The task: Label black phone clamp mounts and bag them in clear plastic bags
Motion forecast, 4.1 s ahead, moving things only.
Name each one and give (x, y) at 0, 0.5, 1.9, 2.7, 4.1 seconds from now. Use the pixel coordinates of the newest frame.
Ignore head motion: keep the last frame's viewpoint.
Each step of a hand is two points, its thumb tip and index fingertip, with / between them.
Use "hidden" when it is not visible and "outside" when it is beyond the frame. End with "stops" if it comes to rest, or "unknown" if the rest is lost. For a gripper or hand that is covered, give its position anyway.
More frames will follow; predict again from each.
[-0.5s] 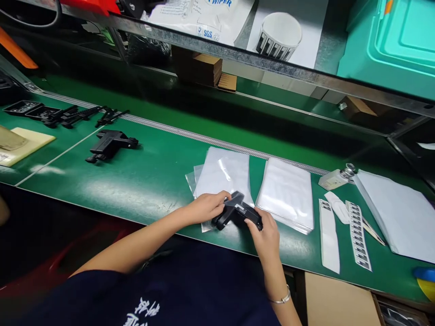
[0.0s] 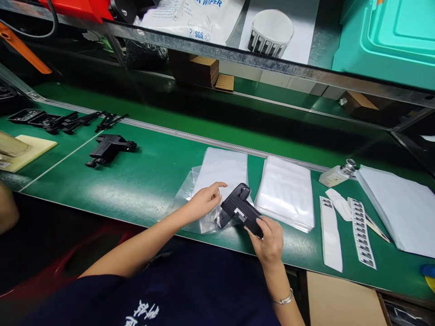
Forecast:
black phone clamp mount: (241, 209) (233, 243) (237, 223) (233, 232) (245, 214)
clear plastic bag: (211, 197) (217, 212) (218, 201) (218, 201) (211, 200)
left hand: (221, 196)/(228, 189) (210, 221)/(224, 217) (213, 205)/(224, 190) (210, 221)/(221, 197) (217, 203)/(222, 193)
right hand: (249, 226)/(254, 221) (255, 272)/(250, 277) (255, 241)/(248, 243) (255, 260)/(250, 266) (259, 228)/(267, 213)

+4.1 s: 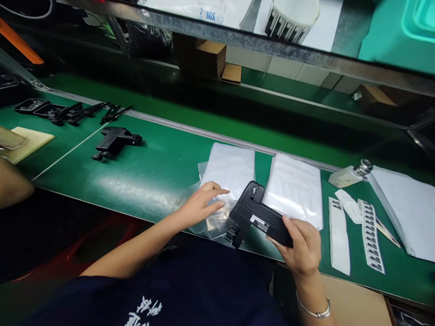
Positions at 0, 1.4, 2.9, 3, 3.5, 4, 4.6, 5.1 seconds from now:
black phone clamp mount: (257, 216) (246, 213) (242, 218) (240, 221) (241, 209) (246, 214) (242, 218) (243, 209)
clear plastic bag: (219, 197) (226, 179) stops
left hand: (227, 202)/(231, 191) (232, 216)/(236, 189) (230, 223)/(230, 194) (230, 234)/(231, 200) (232, 204)/(229, 188) (238, 225)/(235, 193) (235, 227)/(232, 196) (236, 190)/(235, 192)
right hand: (271, 230)/(282, 216) (281, 231)/(280, 215) (282, 242)/(274, 223) (286, 230)/(273, 218) (285, 232)/(283, 213) (279, 225)/(274, 214) (280, 227)/(271, 220) (279, 225)/(273, 211)

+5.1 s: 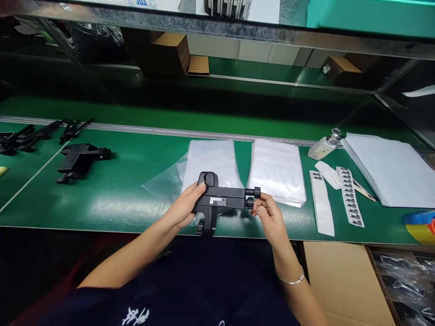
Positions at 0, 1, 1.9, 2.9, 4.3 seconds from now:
black phone clamp mount: (221, 199) (241, 200) (232, 211) (222, 209) (254, 200)
clear plastic bag: (211, 174) (211, 174) (211, 174) (211, 174) (208, 184)
left hand: (208, 183)/(212, 184) (229, 198)/(237, 179) (206, 216)/(220, 182) (217, 187)/(226, 193) (199, 194)/(200, 189)
right hand: (258, 206)/(252, 195) (262, 197)/(255, 190) (267, 214)/(257, 193) (239, 225)/(241, 203) (275, 209)/(257, 208)

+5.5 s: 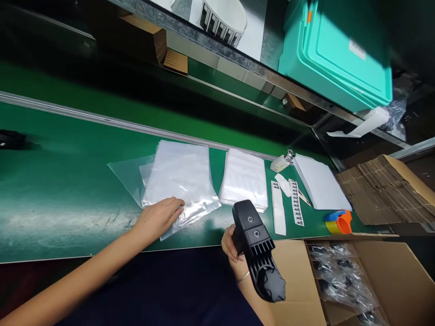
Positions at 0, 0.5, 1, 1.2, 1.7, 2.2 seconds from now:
black phone clamp mount: hidden hidden (205, 244) (207, 212) (211, 201) (197, 202)
clear plastic bag: (180, 192) (180, 192) (176, 197) (174, 189) (195, 184) (195, 205)
left hand: (179, 208)/(182, 208) (179, 208)/(181, 209) (182, 213)/(181, 217) (181, 219)/(181, 224) (193, 209)/(195, 213) unknown

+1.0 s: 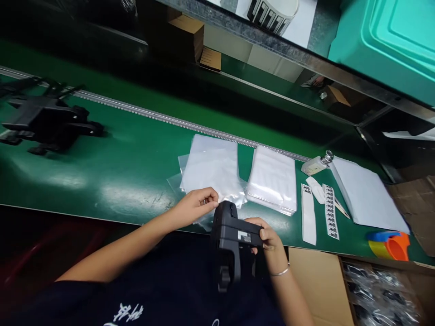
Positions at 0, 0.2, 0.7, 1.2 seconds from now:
black phone clamp mount: (232, 237) (235, 206) (239, 197) (226, 196)
clear plastic bag: (209, 188) (208, 181) (227, 178) (224, 198)
left hand: (214, 204)/(213, 207) (213, 209)/(212, 214) (224, 202)/(225, 206) unknown
right hand: (261, 232)/(242, 231) (251, 218)/(241, 211) (254, 205)/(243, 205) (232, 204)/(235, 188)

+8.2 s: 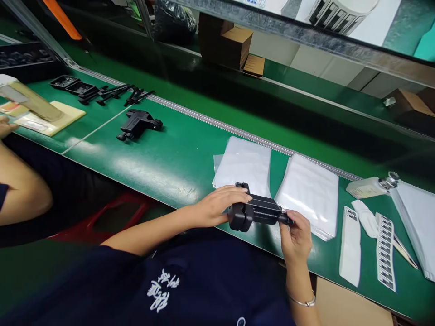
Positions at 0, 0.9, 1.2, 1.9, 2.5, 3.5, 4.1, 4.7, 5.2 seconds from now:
black phone clamp mount: (255, 210) (245, 224) (243, 203) (258, 205) (259, 207) (267, 220) (272, 217) (258, 209) (240, 215)
left hand: (234, 212)/(250, 204) (233, 236)/(242, 211) (236, 194)/(235, 184) (248, 198)/(247, 190) (248, 196)/(248, 188) (260, 217)/(274, 186) (255, 228)/(270, 191) (242, 191)/(249, 200) (245, 185)/(256, 192)
right hand: (281, 220)/(287, 214) (273, 214)/(265, 214) (287, 217)/(274, 207) (284, 211)/(278, 210) (285, 212)/(279, 207) (280, 215)/(261, 204) (285, 226)/(276, 212) (279, 218)/(277, 212) (249, 234)/(259, 211)

